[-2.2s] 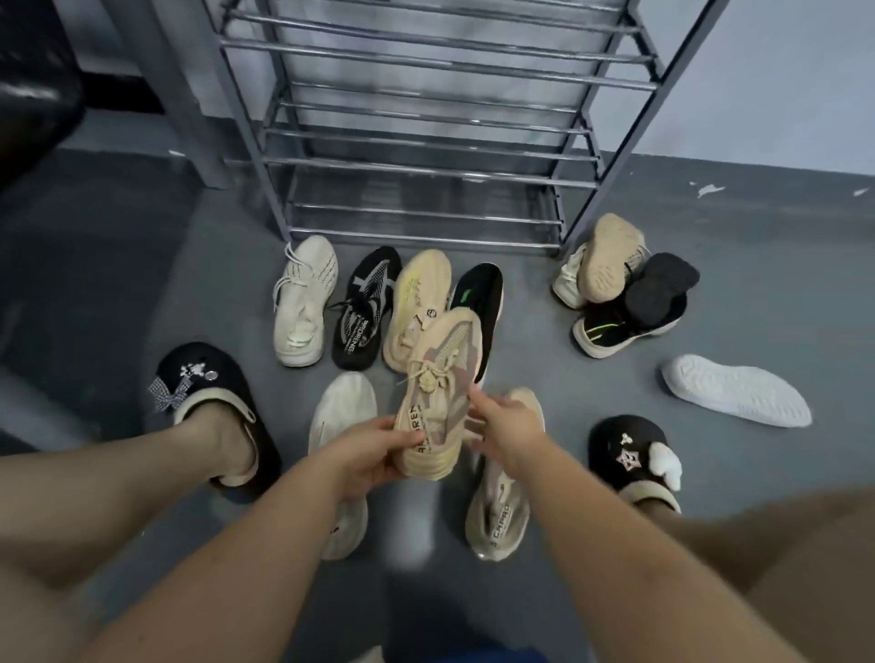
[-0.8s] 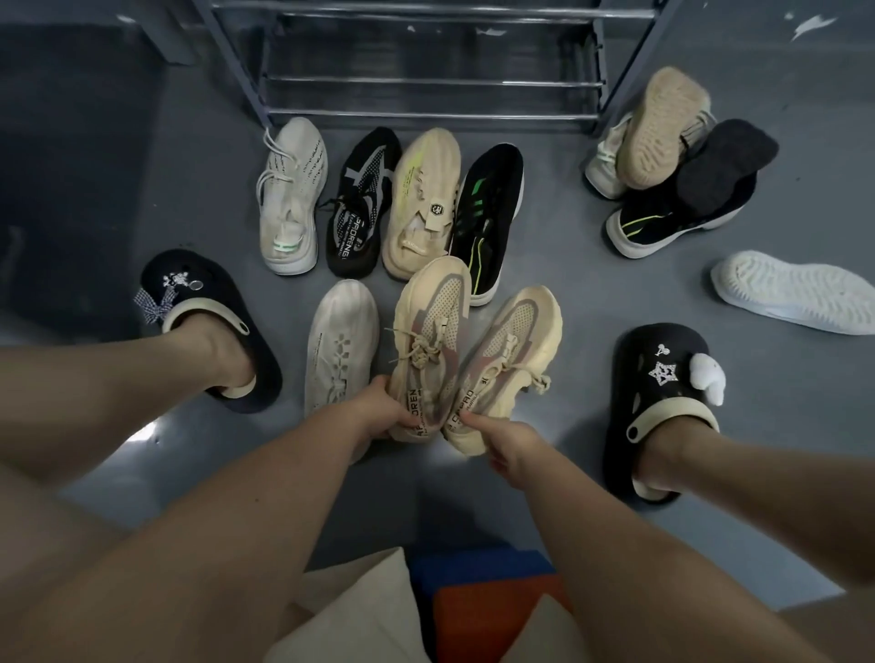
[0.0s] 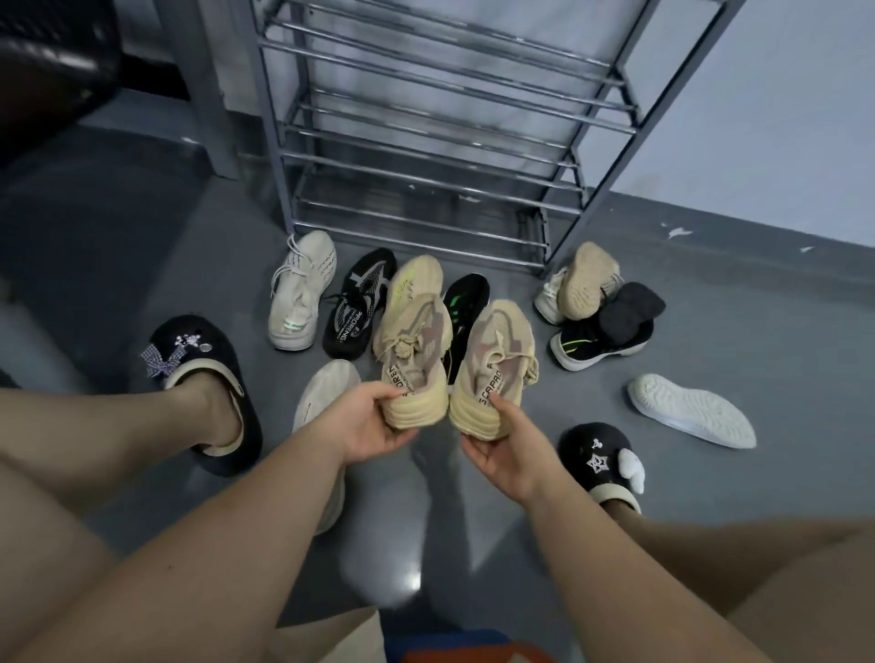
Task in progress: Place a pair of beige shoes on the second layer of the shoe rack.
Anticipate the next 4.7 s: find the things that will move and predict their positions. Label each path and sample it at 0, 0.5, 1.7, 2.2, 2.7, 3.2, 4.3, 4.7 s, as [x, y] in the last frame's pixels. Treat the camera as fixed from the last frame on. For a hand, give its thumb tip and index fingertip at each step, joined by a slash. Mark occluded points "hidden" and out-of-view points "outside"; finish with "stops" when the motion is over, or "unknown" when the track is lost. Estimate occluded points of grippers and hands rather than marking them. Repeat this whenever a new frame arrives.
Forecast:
beige sneaker with grey-pink panels: [416, 361] [444, 198] [364, 60] [366, 49] [360, 38] [338, 23] outside [326, 0]
beige sneaker with grey-pink panels: [492, 369] [540, 199] [447, 48] [437, 54] [430, 44] [402, 37] [390, 16] [393, 19]
left hand: [405, 397]/[418, 393] [438, 237]/[452, 236] [359, 84]/[369, 91] [369, 70]/[370, 80] [376, 74]/[365, 76] [340, 62]/[301, 70] [318, 33]/[287, 32] [398, 125]/[359, 61]
right hand: [482, 397]/[468, 399] [528, 235]/[517, 246] [443, 80]/[436, 90] [447, 68]/[431, 84] [419, 99]/[430, 73] [386, 93]/[427, 73] [378, 55]/[424, 48] [418, 137]/[463, 110]

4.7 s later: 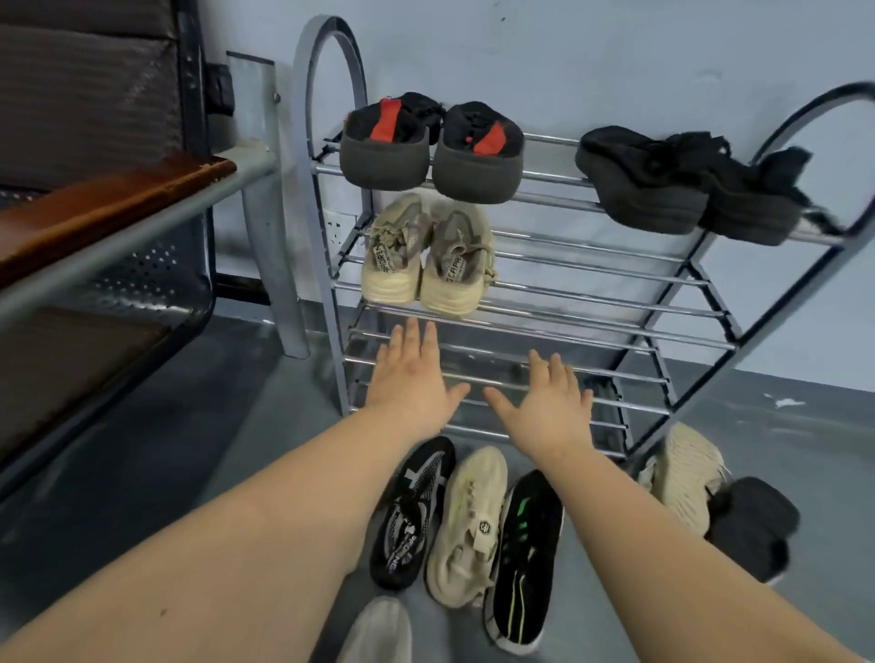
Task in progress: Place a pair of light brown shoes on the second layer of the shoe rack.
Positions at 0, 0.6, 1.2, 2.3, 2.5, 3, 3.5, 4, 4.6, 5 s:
light brown knit shoe: [688, 476] [688, 476] [688, 476] [688, 476] [688, 476] [692, 479] [689, 537] [644, 549] [601, 534] [540, 543]
left hand: [465, 375]/[426, 313] [549, 535]/[537, 436] [660, 557]/[640, 459] [675, 516]/[655, 472] [672, 511]/[653, 474] [677, 502]/[668, 475] [675, 588]/[664, 518] [612, 572]/[627, 583] [577, 560]/[592, 558] [472, 558]/[450, 545]
right hand: [487, 384]/[535, 345] [575, 572]/[608, 476] [773, 595]/[773, 483] [718, 537]/[731, 507] [699, 530]/[715, 507] [698, 513]/[700, 506] [657, 532]/[647, 539] [658, 576]/[631, 569] [617, 572]/[600, 552] [541, 583]/[542, 567]

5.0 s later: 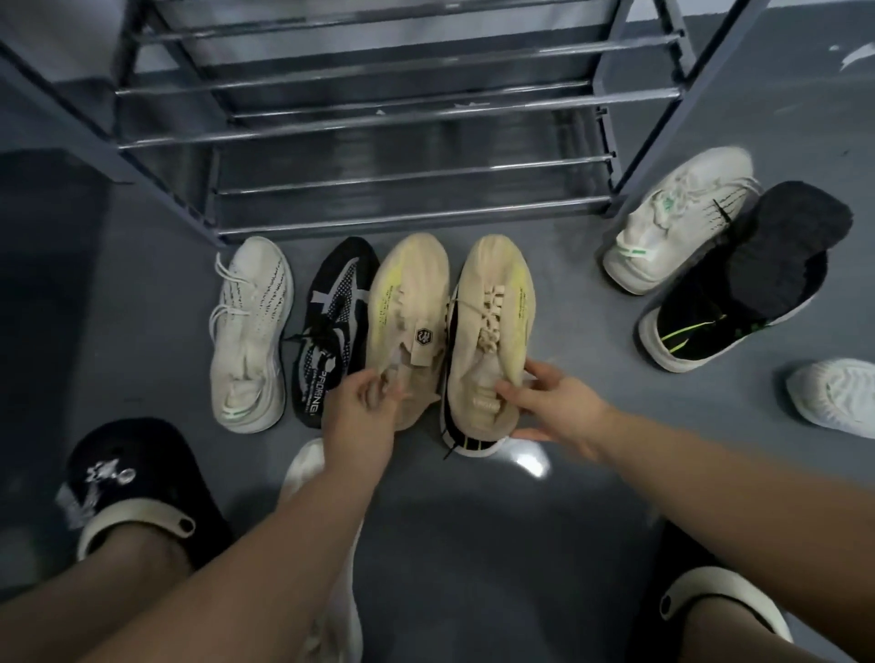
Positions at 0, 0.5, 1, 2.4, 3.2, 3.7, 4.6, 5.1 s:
light brown knit shoe with round logo tag: [407, 325] [410, 332] [360, 306] outside outside outside outside outside
light brown knit shoe: [489, 338] [492, 336] [477, 298] outside outside outside outside outside
left hand: [399, 377]/[375, 368] [415, 398]/[398, 395] [363, 407]/[373, 403] outside outside outside outside outside
right hand: [490, 385]/[498, 362] [485, 397]/[502, 354] [494, 387]/[478, 329] outside outside outside outside outside

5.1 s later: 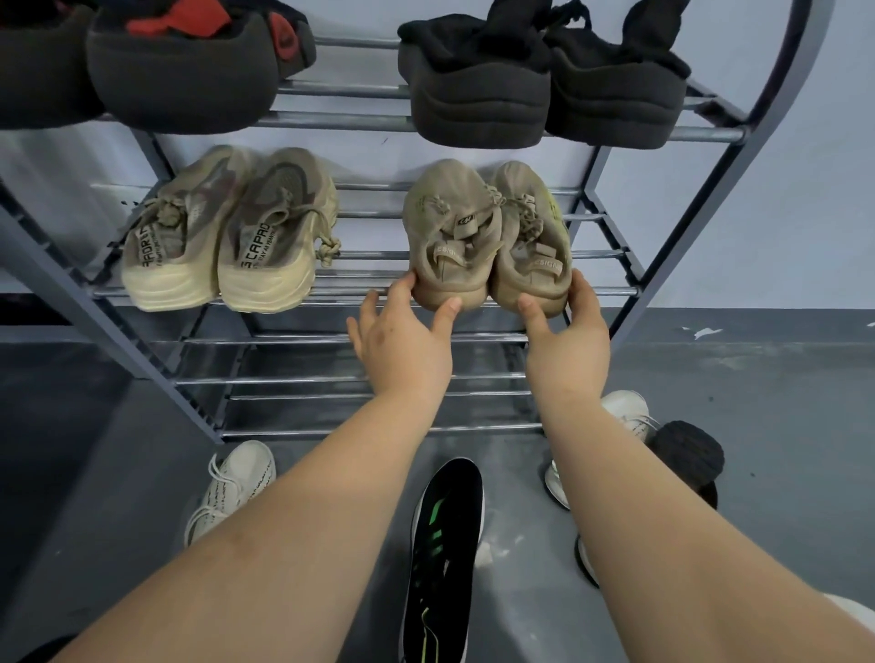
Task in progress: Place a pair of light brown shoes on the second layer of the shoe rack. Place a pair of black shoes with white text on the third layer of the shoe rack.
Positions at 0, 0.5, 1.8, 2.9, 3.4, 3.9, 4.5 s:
black sneaker with white text: [685, 455] [685, 455] [685, 455] [685, 455] [685, 455] [705, 490] [711, 563]
left hand: [449, 293]/[409, 268] [456, 319]/[398, 271] [453, 593]/[435, 469] [588, 590]/[576, 525] [657, 523]/[634, 477] [670, 520]/[658, 487] [663, 590]/[651, 536]
right hand: [524, 292]/[571, 264] [514, 299]/[587, 273] [639, 607]/[612, 476] [668, 594]/[677, 543] [680, 544]/[698, 518] [691, 518]/[686, 521] [709, 564]/[703, 573]

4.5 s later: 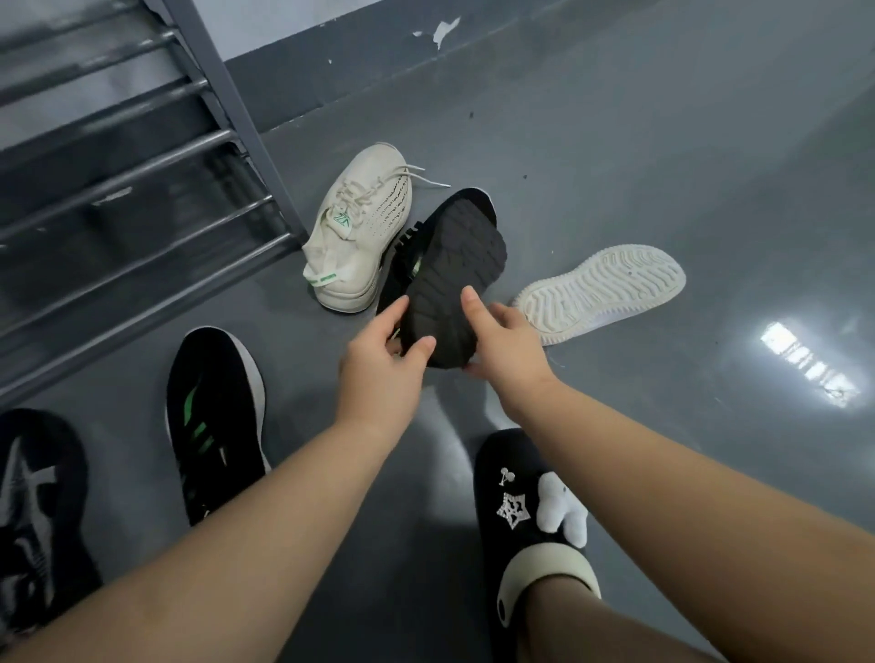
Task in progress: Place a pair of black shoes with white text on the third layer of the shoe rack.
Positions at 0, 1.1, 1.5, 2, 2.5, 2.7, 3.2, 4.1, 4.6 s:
black sneaker with white text: [37, 519] [37, 519] [37, 519] [37, 519] [37, 519] [32, 521] [61, 528] outside hidden
black sneaker with white text: [453, 283] [298, 382] [130, 475] outside [102, 508] [117, 489] [114, 487] outside hidden
left hand: [428, 339]/[405, 292] [295, 450]/[271, 407] [134, 551]/[109, 498] outside [5, 606]/outside [65, 586]/outside [66, 586]/[32, 609] unknown
right hand: [461, 285]/[481, 297] [322, 445]/[313, 409] [162, 532]/[159, 502] outside [127, 557]/[148, 516] [136, 542]/[157, 503] [129, 521]/[146, 496] unknown

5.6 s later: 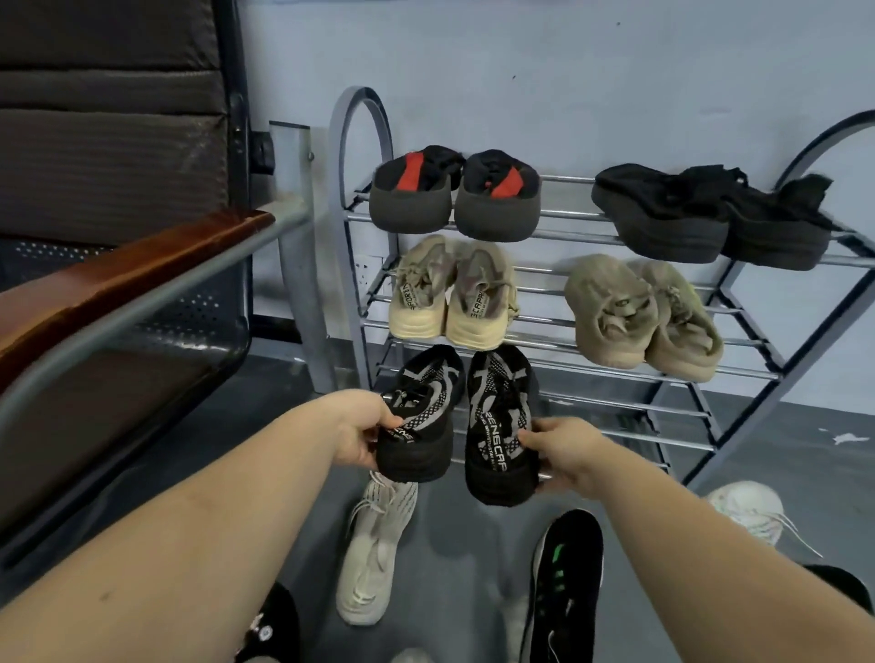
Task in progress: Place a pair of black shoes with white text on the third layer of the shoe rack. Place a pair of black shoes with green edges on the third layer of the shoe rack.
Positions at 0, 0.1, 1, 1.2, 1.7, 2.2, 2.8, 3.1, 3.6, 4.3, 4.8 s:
black sneaker with white text: [420, 413] [424, 402] [419, 396] [420, 392] [419, 388] [419, 372] [420, 370] stops
black sneaker with white text: [500, 424] [496, 413] [472, 403] [473, 400] [473, 395] [470, 381] [471, 381] [471, 373] stops
left hand: [396, 430]/[406, 427] [404, 419]/[414, 415] [421, 396]/[408, 400] [435, 422]/[398, 399] [421, 441]/[391, 405] [420, 406]/[390, 379] [433, 406]/[391, 368] [446, 427]/[424, 380] [551, 508]/[533, 429] outside/[642, 588] outside/[728, 617]
right hand: [515, 434]/[503, 431] [509, 419]/[500, 417] [464, 400]/[476, 397] [451, 440]/[479, 397] [460, 434]/[495, 399] [459, 410]/[491, 381] [457, 413]/[490, 382] [459, 423]/[485, 374] [579, 550]/[584, 466] outside outside

